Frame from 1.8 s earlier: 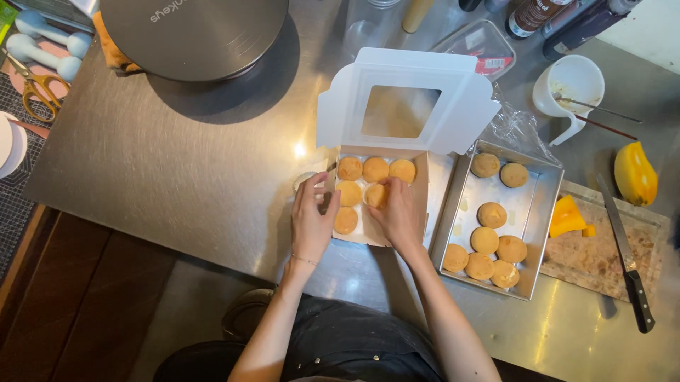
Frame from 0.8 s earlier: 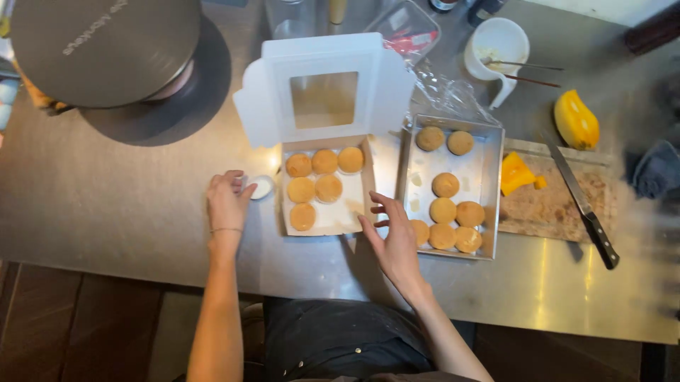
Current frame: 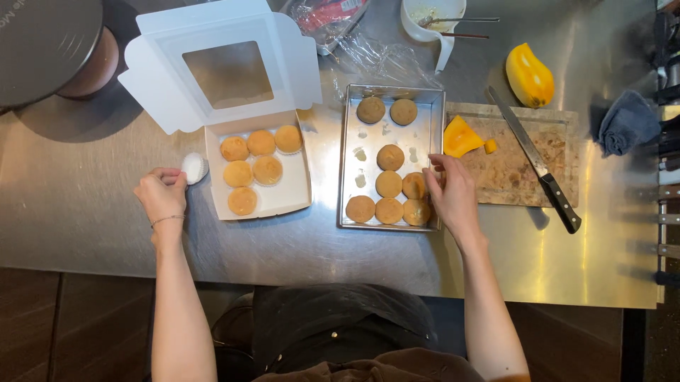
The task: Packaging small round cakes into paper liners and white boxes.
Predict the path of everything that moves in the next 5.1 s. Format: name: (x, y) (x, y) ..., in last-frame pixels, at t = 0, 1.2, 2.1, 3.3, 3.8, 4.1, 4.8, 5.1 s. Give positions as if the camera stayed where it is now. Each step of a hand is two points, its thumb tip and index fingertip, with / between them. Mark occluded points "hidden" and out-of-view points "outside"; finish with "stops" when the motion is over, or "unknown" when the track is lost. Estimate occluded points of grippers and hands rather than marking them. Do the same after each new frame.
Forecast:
small white window box: (250, 133) (250, 133) (250, 133) (250, 133) (250, 133) (271, 123) (279, 125) (279, 125)
small round cake: (267, 170) (267, 170) (267, 170) (267, 170) (267, 170) (267, 170) (280, 154) (282, 159)
small round cake: (360, 209) (357, 204) (269, 187) (284, 181) (286, 184) (284, 193) (293, 187) (293, 187)
white paper liner: (193, 168) (257, 224) (261, 192) (279, 182) (281, 184) (279, 193) hidden hidden
left hand: (183, 175)/(177, 172) (259, 217)/(256, 208) (255, 179)/(278, 188) (234, 172)/(218, 160) (236, 174)/(219, 158) (234, 176)/(224, 163) (237, 180)/(231, 167) (239, 180)/(231, 166)
right hand: (428, 170)/(434, 157) (365, 202)/(350, 193) (265, 208)/(260, 167) (286, 192)/(288, 165) (277, 181)/(297, 167) (274, 191)/(292, 175) (281, 163)/(300, 139) (281, 168)/(295, 150)

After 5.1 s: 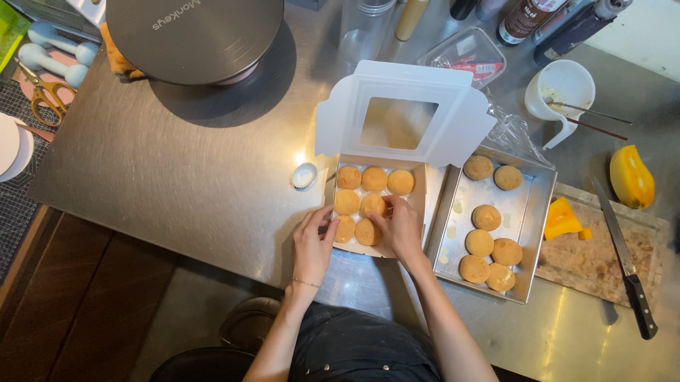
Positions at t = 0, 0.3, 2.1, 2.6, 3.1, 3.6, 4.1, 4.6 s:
small round cake: (478, 168) (478, 168) (478, 168) (487, 176) (440, 255) (414, 252) (402, 260) (405, 238)
white paper liner: hidden hidden hidden (431, 329) (413, 250) (408, 246) (396, 263) hidden
right hand: (369, 214)/(385, 199) (368, 211)/(385, 191) (494, 191)/(501, 184) (473, 182)/(503, 169) (432, 266)/(444, 230) (403, 268)/(425, 234) (402, 295)/(398, 245) (417, 215)/(416, 206)

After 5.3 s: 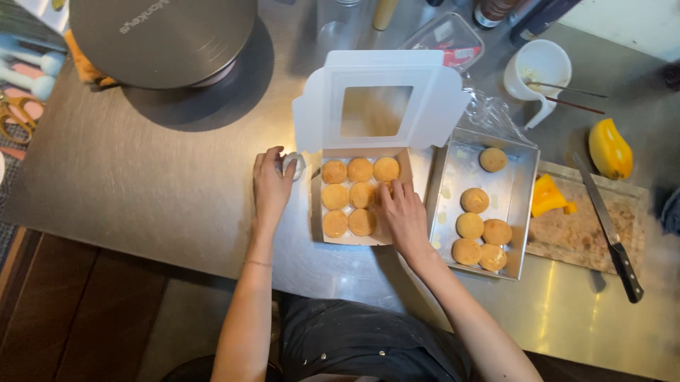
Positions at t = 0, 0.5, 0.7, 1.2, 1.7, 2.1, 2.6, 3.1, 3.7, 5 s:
small round cake: (474, 201) (474, 201) (474, 201) (474, 201) (474, 201) (466, 197) (415, 247) (400, 245) (389, 245) (395, 216)
white paper liner: (292, 166) (288, 172) (288, 175) (334, 273) (368, 285) (359, 270) (388, 248) (392, 237) (385, 240) hidden
left hand: (291, 160)/(284, 149) (284, 166)/(275, 160) (274, 167)/(269, 168) (332, 269)/(326, 265) (367, 280)/(360, 271) (360, 266)/(355, 255) (394, 235)/(395, 228) (380, 229)/(389, 224) (391, 245)/(390, 227) (323, 216)/(317, 203)
right hand: (383, 210)/(386, 186) (560, 253)/(565, 246) (538, 212)/(542, 204) (507, 225)/(510, 207) (482, 218)/(500, 203) (465, 205)/(470, 191) (405, 267)/(422, 228) (402, 268)/(408, 229) (395, 273)/(400, 231) (398, 223)/(405, 208)

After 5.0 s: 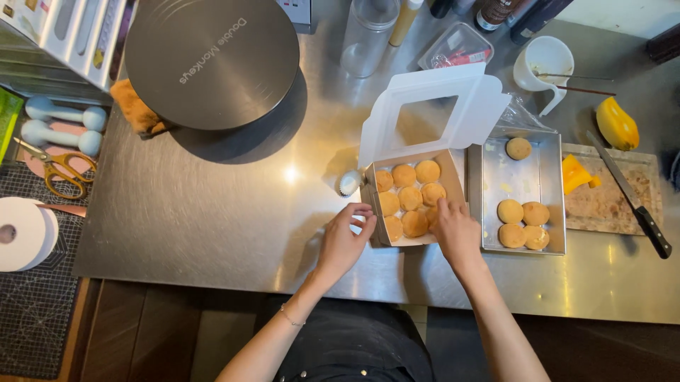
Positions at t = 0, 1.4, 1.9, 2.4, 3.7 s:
small white window box: (416, 172) hidden hidden (390, 161) (390, 161)
large white box with scalloped window: hidden outside outside (76, 325) (90, 169)
medium white window box: hidden outside outside (136, 180) hidden
left hand: (376, 220)/(367, 208) outside outside/(36, 381) (168, 341)/(155, 332) outside
right hand: (438, 224)/(445, 209) (93, 251)/(102, 239) outside (256, 233)/(262, 227) (20, 274)/(24, 260)

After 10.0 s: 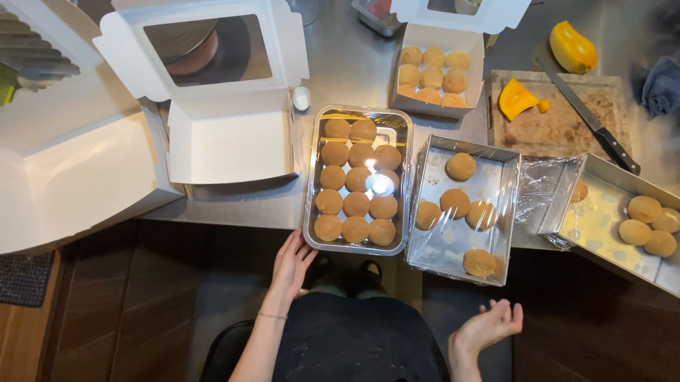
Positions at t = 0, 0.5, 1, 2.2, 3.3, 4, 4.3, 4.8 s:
clear plastic wrap: (358, 178) (358, 178) (352, 191) outside (471, 270) (559, 277) (543, 256) (576, 254)
clear plastic wrap: (463, 210) (463, 210) (463, 210) (463, 210) (452, 205) outside (579, 66) hidden
left hand: (292, 233)/(306, 226) (284, 241)/(289, 240) (296, 246)/(291, 241) (327, 170)/(342, 179) (419, 253)/(422, 250) outside (553, 99)/(560, 130) (512, 191)/(523, 213)
right hand: (502, 299)/(508, 295) (357, 277)/(358, 263) (355, 270)/(365, 254) outside (492, 214)/(481, 214) (544, 209)/(575, 209) (553, 201)/(560, 203) (530, 226)/(533, 225)

